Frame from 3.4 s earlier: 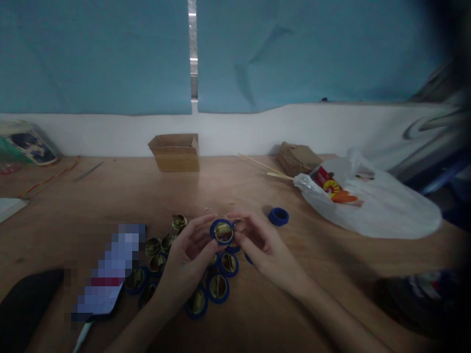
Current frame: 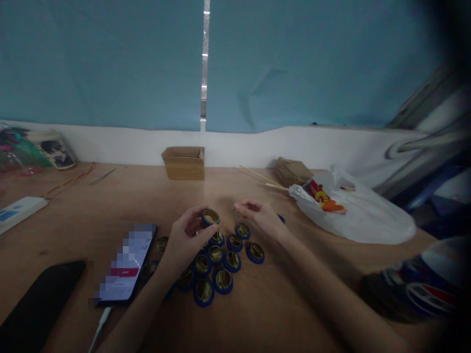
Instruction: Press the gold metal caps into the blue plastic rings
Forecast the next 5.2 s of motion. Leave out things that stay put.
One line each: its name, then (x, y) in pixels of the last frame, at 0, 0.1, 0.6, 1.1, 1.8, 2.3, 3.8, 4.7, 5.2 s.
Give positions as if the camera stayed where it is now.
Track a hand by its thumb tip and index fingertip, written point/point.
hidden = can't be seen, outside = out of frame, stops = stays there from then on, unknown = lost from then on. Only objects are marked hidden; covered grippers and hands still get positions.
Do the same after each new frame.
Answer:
gold cap with blue ring: (210, 218) (218, 225) (226, 234) (226, 238) (228, 241) (227, 242) (231, 237) (202, 216) (230, 217)
left hand: (217, 225)/(210, 207) (224, 234)/(220, 215) (230, 247)/(229, 226) (230, 249)/(224, 231) (232, 252)/(232, 228) (235, 255)/(233, 230) (230, 237)/(232, 227) (210, 223)/(205, 208) (237, 223)/(235, 218)
right hand: (233, 205)/(234, 210) (240, 207)/(238, 212) (243, 217)/(245, 227) (239, 227)/(240, 235) (233, 239)/(237, 243) (232, 241)/(240, 246) (234, 226)/(239, 239) (253, 213)/(248, 215) (263, 208)/(259, 210)

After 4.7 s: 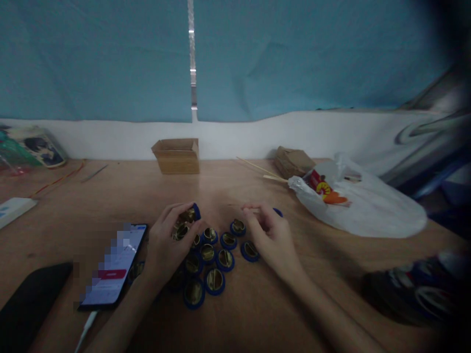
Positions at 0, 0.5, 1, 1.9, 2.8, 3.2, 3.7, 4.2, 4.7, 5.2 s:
gold cap with blue ring: (191, 214) (224, 213) (223, 222) stops
blue plastic ring: (277, 212) (275, 213) (273, 214) (273, 205) (225, 233) (220, 233) (220, 229) (219, 231) stops
gold metal cap: (179, 221) (179, 221) (178, 220) (175, 218) (199, 226) (219, 233) (220, 229) (219, 231) stops
left hand: (199, 221)/(195, 205) (232, 219)/(230, 214) (194, 210)/(190, 208) (174, 210)/(172, 214) (211, 229)/(205, 217) (221, 245)/(218, 222) (213, 232)/(211, 212) (215, 234)/(208, 212) (217, 234)/(212, 214) (218, 233)/(216, 214)
right hand: (246, 210)/(242, 212) (258, 204)/(254, 206) (268, 210)/(271, 203) (267, 203)/(268, 199) (218, 247)/(219, 215) (214, 243)/(211, 219) (218, 245)/(215, 208) (225, 240)/(212, 216) (227, 235)/(215, 214) (228, 229)/(217, 218)

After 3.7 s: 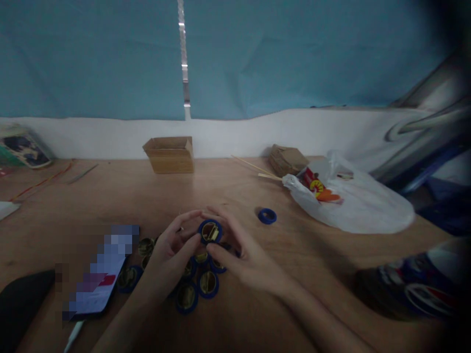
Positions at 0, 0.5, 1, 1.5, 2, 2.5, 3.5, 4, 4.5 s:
blue plastic ring: (210, 231) (209, 234) (209, 235) (210, 235) (211, 236) (208, 231) (166, 212) (167, 212) (163, 212)
gold metal cap: (210, 231) (209, 234) (209, 235) (210, 235) (212, 237) (208, 237) (168, 214) (169, 215) (165, 214)
left hand: (205, 234)/(204, 213) (206, 236)/(200, 213) (208, 236)/(204, 215) (209, 235)/(209, 215) (216, 247)/(211, 217) (206, 230)/(208, 216) (165, 207)/(169, 203) (168, 207)/(171, 203) (163, 206)/(168, 202)
right hand: (210, 248)/(206, 209) (217, 241)/(203, 217) (219, 237)/(206, 215) (220, 230)/(209, 220) (220, 229)/(212, 224) (219, 230)/(208, 224) (200, 218)/(195, 208) (196, 208)/(195, 206) (198, 218)/(195, 210)

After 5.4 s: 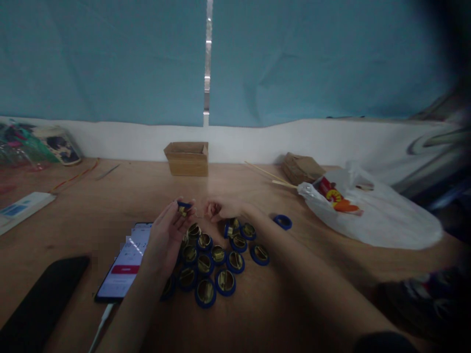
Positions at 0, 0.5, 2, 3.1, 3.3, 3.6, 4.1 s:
blue plastic ring: (184, 206) (186, 207) (236, 247) (237, 245) stops
gold metal cap: (183, 209) (186, 210) (238, 247) stops
left hand: (178, 204)/(184, 201) (183, 204)/(186, 200) (237, 242)/(239, 236) (231, 244)/(238, 244) (234, 247)/(240, 244) (235, 251)/(242, 247) (232, 246)/(235, 239)
right hand: (210, 221)/(206, 215) (211, 216)/(207, 209) (248, 247)/(250, 245) (241, 257)/(237, 265) (245, 254)/(241, 266) (250, 253)/(243, 265) (244, 255)/(240, 252)

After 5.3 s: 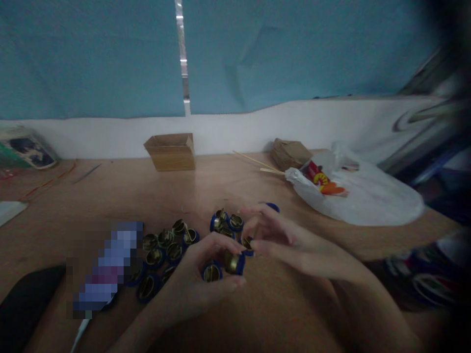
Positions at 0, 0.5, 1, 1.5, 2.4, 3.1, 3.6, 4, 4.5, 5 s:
blue plastic ring: (236, 263) (233, 275) stops
gold metal cap: (233, 263) (233, 273) stops
blue plastic ring: (272, 207) (270, 211) (268, 209) (265, 206) (215, 247) (218, 231) (212, 235) (210, 232) (212, 235) (211, 237)
gold metal cap: hidden hidden (177, 223) (174, 221) (199, 238) (218, 230) (214, 234) (212, 233) (214, 234) (213, 239)
left hand: (243, 281)/(241, 260) (257, 302)/(249, 285) (177, 209)/(177, 207) (188, 226)/(178, 230) (221, 252)/(219, 225) (210, 235)/(213, 210) (208, 235)/(211, 212) (206, 233)/(204, 208) (209, 234)/(207, 212) (208, 234)/(209, 213)
right hand: (251, 241)/(238, 214) (264, 210)/(266, 199) (267, 209)/(264, 203) (260, 206)/(258, 198) (218, 258)/(213, 233) (220, 242)/(214, 222) (216, 246)/(214, 217) (226, 236)/(226, 214) (223, 241)/(222, 222) (226, 238)/(220, 219)

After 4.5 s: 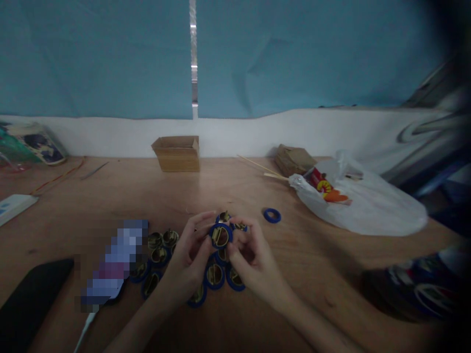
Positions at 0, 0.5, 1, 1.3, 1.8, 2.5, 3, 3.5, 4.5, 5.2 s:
blue plastic ring: (221, 236) (219, 238) (223, 244) (224, 238) (155, 203) (138, 201) (142, 202) (142, 202) (182, 214) (190, 220)
gold metal cap: (220, 236) (219, 240) (223, 244) (221, 240) (156, 200) (139, 199) (143, 200) (143, 200) (183, 213) (190, 219)
left hand: (216, 235)/(214, 214) (215, 236)/(217, 215) (219, 235)/(217, 221) (218, 230)/(229, 231) (148, 198)/(157, 192) (131, 200)/(143, 193) (136, 201)/(146, 195) (137, 201)/(147, 196) (177, 208)/(191, 205) (186, 214)/(198, 210)
right hand: (229, 243)/(229, 225) (233, 240)/(227, 221) (234, 239)/(232, 232) (233, 244)/(228, 230) (222, 223)/(220, 227) (188, 209)/(187, 206) (188, 208)/(187, 204) (187, 208)/(187, 204) (208, 237)/(214, 239) (209, 229)/(209, 245)

